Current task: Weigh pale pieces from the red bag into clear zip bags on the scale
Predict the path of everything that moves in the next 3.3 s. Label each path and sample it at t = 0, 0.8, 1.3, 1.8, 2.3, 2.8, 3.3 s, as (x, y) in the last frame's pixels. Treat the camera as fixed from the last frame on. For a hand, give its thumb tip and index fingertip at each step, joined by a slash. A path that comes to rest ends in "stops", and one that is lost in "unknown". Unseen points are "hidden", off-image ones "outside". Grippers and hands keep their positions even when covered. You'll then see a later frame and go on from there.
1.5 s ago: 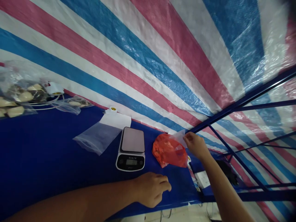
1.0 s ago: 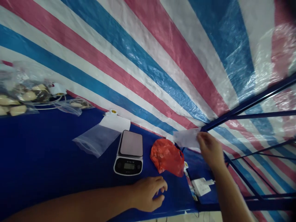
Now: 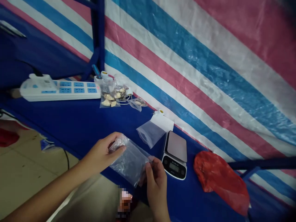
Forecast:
empty clear zip bag: (130, 160) (126, 151) (119, 155) (123, 159) (126, 159) (127, 159) (161, 128)
left hand: (127, 146)/(125, 142) (120, 143)/(124, 133) (115, 147)/(116, 141) (114, 144)/(107, 142) (118, 147)/(109, 147) (121, 148)/(117, 139) (158, 119)/(156, 111)
right hand: (149, 162)/(149, 159) (110, 172)/(128, 147) (108, 168)/(129, 145) (146, 178)/(153, 163) (147, 177)/(150, 165) (157, 182)/(159, 171) (167, 186)/(167, 176)

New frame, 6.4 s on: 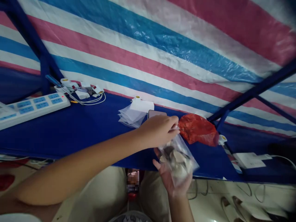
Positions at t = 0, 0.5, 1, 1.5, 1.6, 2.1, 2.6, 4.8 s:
red plastic bag: (198, 129) (198, 129) (198, 129) (198, 129) (198, 129) (205, 133) (206, 126) (193, 137)
clear zip bag for pale pieces: hidden hidden (181, 139) (181, 138) (186, 138) (231, 146) (245, 145) (205, 129)
clear zip bag for pale pieces: (178, 159) (194, 157) (194, 148) (194, 149) (201, 152) (248, 168) (274, 165) (226, 126)
clear zip bag for pale pieces: (176, 154) (192, 152) (190, 144) (190, 143) (196, 146) (243, 161) (267, 159) (222, 124)
left hand: (177, 132)/(172, 132) (192, 143)/(190, 136) unknown
right hand: (187, 159)/(170, 145) (198, 163)/(194, 157) (197, 155)/(196, 150) (203, 156)/(198, 150) (209, 158)/(202, 150) (258, 178)/(248, 165) (282, 176)/(264, 155) (229, 121)/(227, 120)

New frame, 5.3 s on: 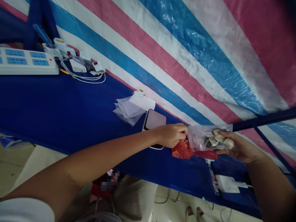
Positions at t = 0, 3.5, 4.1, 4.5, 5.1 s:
red plastic bag: (189, 150) (190, 155) (191, 156) (192, 156) (193, 158)
clear zip bag for pale pieces: (201, 138) (194, 148) (196, 149) (198, 150) (200, 149)
clear zip bag for pale pieces: (214, 139) (197, 149) (200, 151) (203, 153) (206, 151)
clear zip bag for pale pieces: (210, 137) (194, 147) (196, 149) (198, 150) (201, 147)
left hand: (179, 137)/(180, 143) (181, 143)/(185, 146) (181, 138)/(188, 143) (183, 138)/(185, 143) (184, 138)/(188, 144)
right hand: (215, 135)/(211, 133) (198, 152)/(195, 149) (203, 150)/(200, 151) (205, 149)/(203, 151) (210, 147)/(208, 149)

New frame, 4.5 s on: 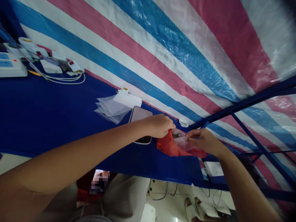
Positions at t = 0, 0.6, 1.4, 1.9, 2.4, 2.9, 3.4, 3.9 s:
clear zip bag for pale pieces: (181, 140) (182, 138) (183, 136) (179, 140) (71, 138) (42, 145) (66, 137) (88, 143)
clear zip bag for pale pieces: (184, 141) (186, 139) (190, 134) (204, 128) (99, 137) (73, 97) (42, 99) (42, 99)
clear zip bag for pale pieces: (183, 140) (185, 137) (190, 131) (201, 125) (105, 134) (80, 96) (76, 96) (76, 96)
left hand: (166, 130)/(168, 135) (166, 129)/(170, 135) (163, 132)/(165, 136) (159, 120)/(160, 119) (63, 126)/(65, 118) (8, 127)/(19, 116) (67, 128)/(72, 119) (78, 127)/(81, 124)
right hand: (187, 138)/(186, 140) (190, 135)/(189, 137) (201, 134)/(201, 134) (215, 126)/(205, 120) (117, 137)/(120, 137) (90, 85)/(92, 88) (57, 144)/(70, 126) (85, 160)/(105, 134)

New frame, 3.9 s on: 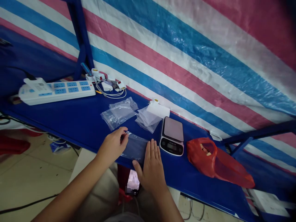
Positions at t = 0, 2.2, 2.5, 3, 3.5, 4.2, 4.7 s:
clear zip bag for pale pieces: (117, 116) (118, 116) (123, 141) (133, 150) (140, 143) hidden hidden
left hand: (129, 134)/(129, 130) (113, 114)/(105, 108) (123, 129)/(118, 125) (133, 138)/(131, 134) (137, 127)/(134, 122) (138, 100)/(135, 96) (118, 110)/(112, 103)
right hand: (133, 162)/(147, 142) (171, 165)/(169, 160) (167, 173)/(164, 163) (126, 159)/(140, 141) (177, 168)/(175, 159) (177, 167)/(174, 160) (176, 167)/(173, 161)

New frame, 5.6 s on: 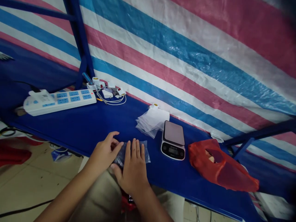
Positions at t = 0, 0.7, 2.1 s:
left hand: (123, 142)/(121, 134) (120, 140)/(119, 135) (116, 151)/(113, 139)
right hand: (111, 165)/(127, 142) (107, 166)/(123, 141) (174, 172)/(172, 165)

